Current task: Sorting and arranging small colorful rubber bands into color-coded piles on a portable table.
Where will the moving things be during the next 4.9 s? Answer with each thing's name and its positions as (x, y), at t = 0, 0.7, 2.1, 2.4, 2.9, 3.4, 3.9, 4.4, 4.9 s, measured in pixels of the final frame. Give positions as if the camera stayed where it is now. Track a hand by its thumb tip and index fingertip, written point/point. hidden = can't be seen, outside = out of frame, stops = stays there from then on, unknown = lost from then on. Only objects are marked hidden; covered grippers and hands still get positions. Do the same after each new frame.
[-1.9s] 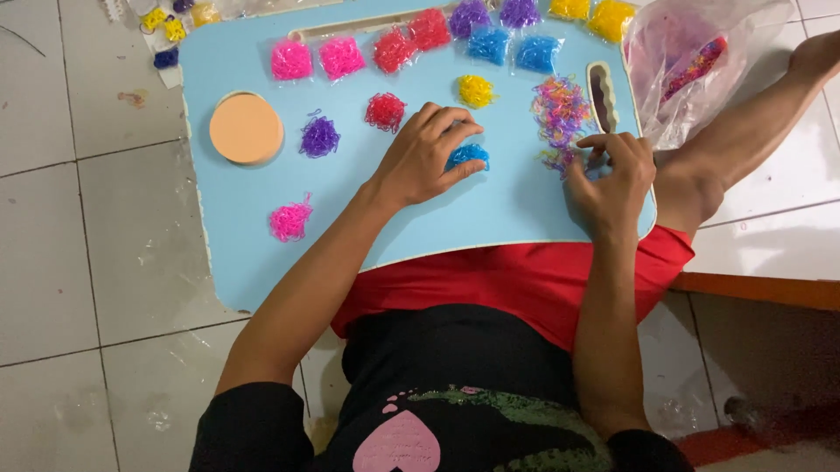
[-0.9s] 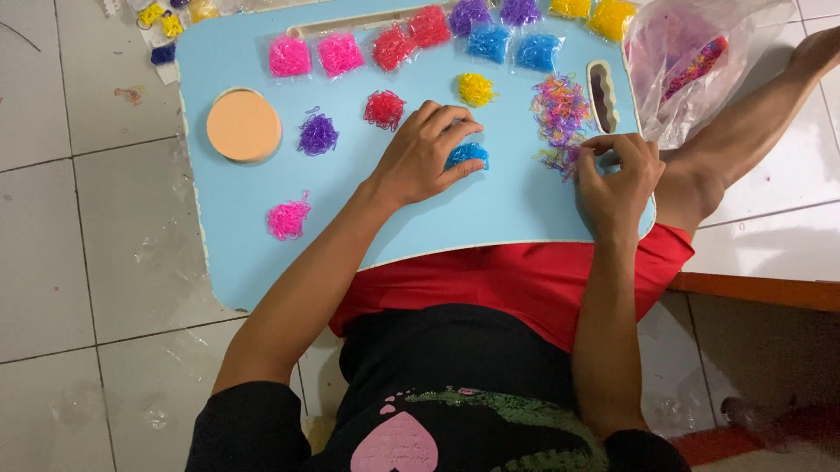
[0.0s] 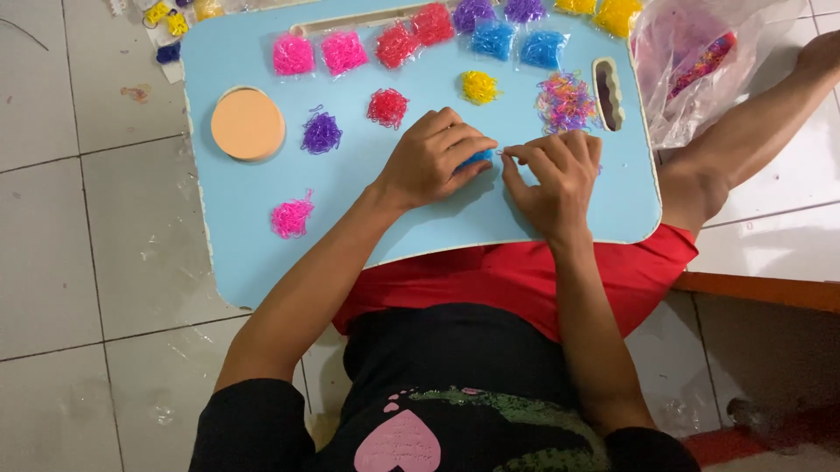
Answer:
small yellow rubber band: hidden hidden (546, 152) (539, 150) (527, 144) (472, 76) hidden hidden hidden
left hand: (493, 163)/(490, 147) (393, 81)/(393, 85) (458, 126)/(458, 112) (457, 127)/(458, 112) (466, 147)/(465, 135) (461, 145)/(459, 135) (457, 137)/(459, 134) (466, 140)/(467, 124) (462, 132)/(466, 124)
right hand: (510, 147)/(509, 151) (602, 124)/(602, 115) (544, 160)/(551, 152) (539, 168)/(541, 144) (527, 140)/(532, 142) (479, 80)/(479, 76) (574, 157)/(577, 136) (572, 140)/(571, 130) (560, 137)/(560, 133)

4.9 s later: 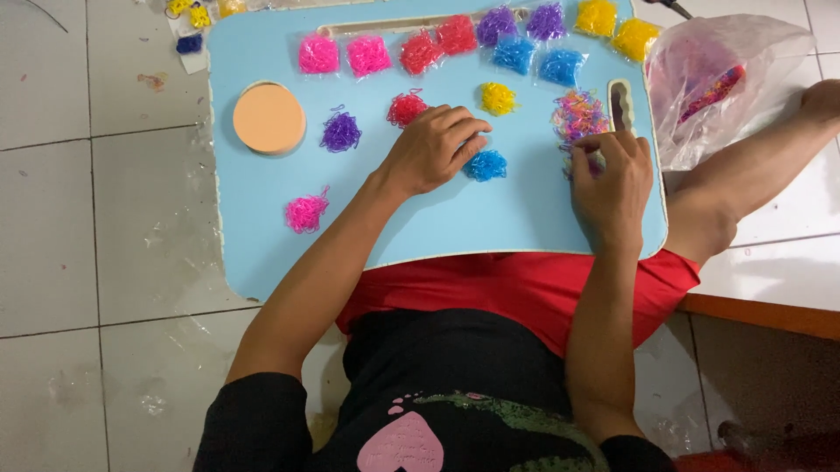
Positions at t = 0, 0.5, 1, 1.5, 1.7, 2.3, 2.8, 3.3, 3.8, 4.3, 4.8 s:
left hand: (484, 139)/(488, 132) (486, 143)/(486, 133) (484, 143)/(485, 133) (484, 143)/(484, 134) (484, 143)/(485, 134) (484, 147)/(487, 136) (445, 154)/(488, 112) (442, 160)/(493, 121) (442, 161)/(491, 130) stops
right hand: (579, 149)/(578, 145) (606, 160)/(610, 151) (588, 139)/(589, 136) (582, 138)/(585, 136) (588, 136)/(587, 135) (523, 155)/(515, 150) (467, 179)/(481, 139) (464, 173)/(462, 161) (479, 182)/(473, 173) (586, 151)/(592, 146) (589, 150)/(584, 146)

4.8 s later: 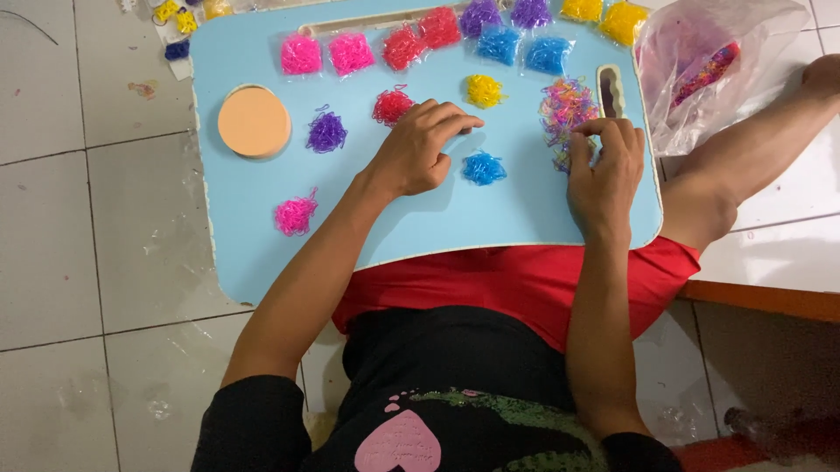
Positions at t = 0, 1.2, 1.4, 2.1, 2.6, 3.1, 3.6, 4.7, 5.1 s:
small pink rubber band: hidden hidden hidden hidden hidden (498, 151) (322, 138) hidden hidden
left hand: (432, 156)/(477, 127) (432, 156)/(475, 128) (432, 156)/(474, 129) (430, 157)/(474, 129) (432, 157)/(475, 129) (491, 154)/(494, 151) (319, 143)/(319, 142) (394, 192)/(390, 173) (471, 133)/(466, 138)
right hand: (581, 138)/(575, 134) (565, 141)/(559, 141) (557, 147)/(559, 143) (561, 147)/(562, 143) (562, 143)/(558, 140) (502, 149)/(502, 152) (508, 159)/(514, 144) (539, 141)/(536, 132) (545, 143)/(538, 134)

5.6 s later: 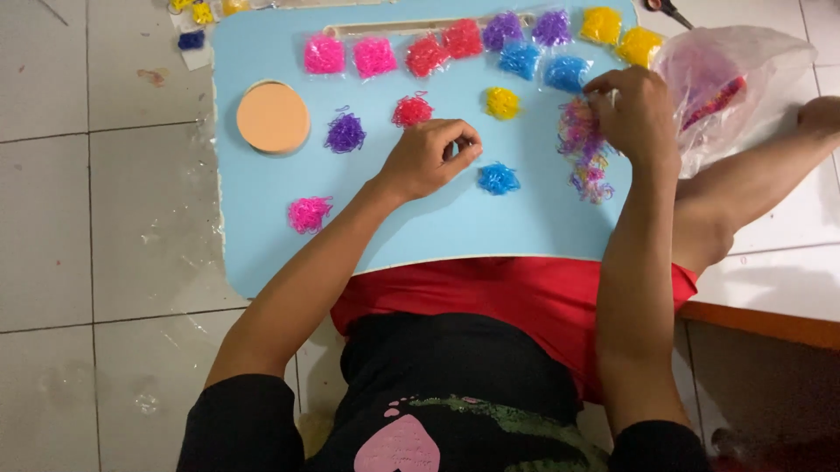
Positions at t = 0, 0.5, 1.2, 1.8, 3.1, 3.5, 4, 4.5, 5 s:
left hand: (476, 149)/(473, 151) (477, 152)/(473, 152) (477, 152)/(474, 151) (483, 155)/(482, 141) (346, 112)/(337, 93) (351, 147)/(359, 116) (360, 129)/(355, 118) (340, 156)/(357, 116) (372, 128)/(369, 113)
right hand: (595, 100)/(590, 87) (597, 97)/(599, 96) (595, 101)/(601, 101) (536, 124)/(535, 123) (574, 107)/(575, 100) (575, 107)/(577, 101) (577, 105)/(577, 102) (590, 103)/(590, 99) (587, 102)/(587, 98)

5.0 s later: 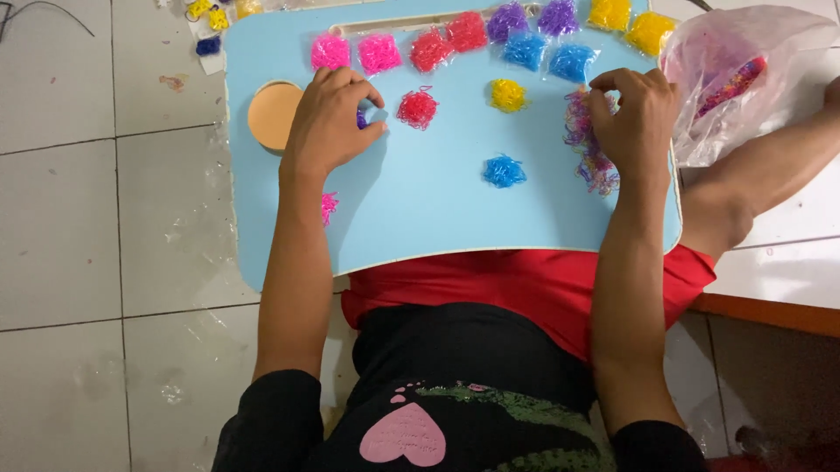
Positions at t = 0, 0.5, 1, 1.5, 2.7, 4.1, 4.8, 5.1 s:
left hand: (378, 125)/(374, 110) (390, 118)/(395, 84) (391, 116)/(397, 84) (393, 117)/(397, 82) (393, 118)/(396, 88) stops
right hand: (596, 92)/(596, 87) (608, 93)/(606, 84) (588, 93)/(591, 88) (591, 92)/(594, 91) (585, 104)/(584, 91) (577, 103)/(577, 98) (573, 103)/(574, 98) (564, 108)/(562, 92)

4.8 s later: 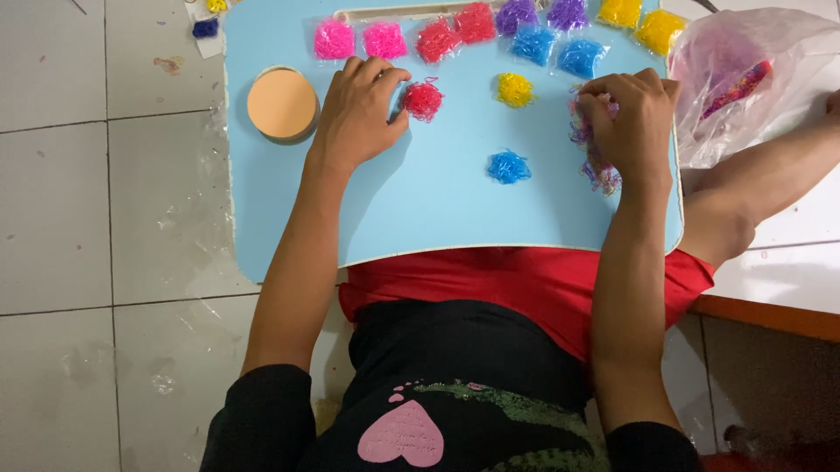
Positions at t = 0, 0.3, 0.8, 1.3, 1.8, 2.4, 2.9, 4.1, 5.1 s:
small pinkish-red rubber band: hidden (573, 93) (542, 120) (486, 123) (421, 59) hidden hidden hidden hidden
left hand: (398, 107)/(404, 77) (398, 108)/(404, 78) (399, 103)/(412, 70) (482, 134)/(480, 122) (417, 53)/(416, 60) (452, 110)/(447, 56) (454, 112)/(449, 63) stops
right hand: (584, 98)/(586, 92) (575, 103)/(574, 86) (548, 122)/(550, 111) (492, 121)/(499, 120) (575, 57)/(570, 58) (585, 81)/(586, 69) (571, 70)/(579, 73) (548, 91)/(545, 81) (517, 96)/(501, 62)

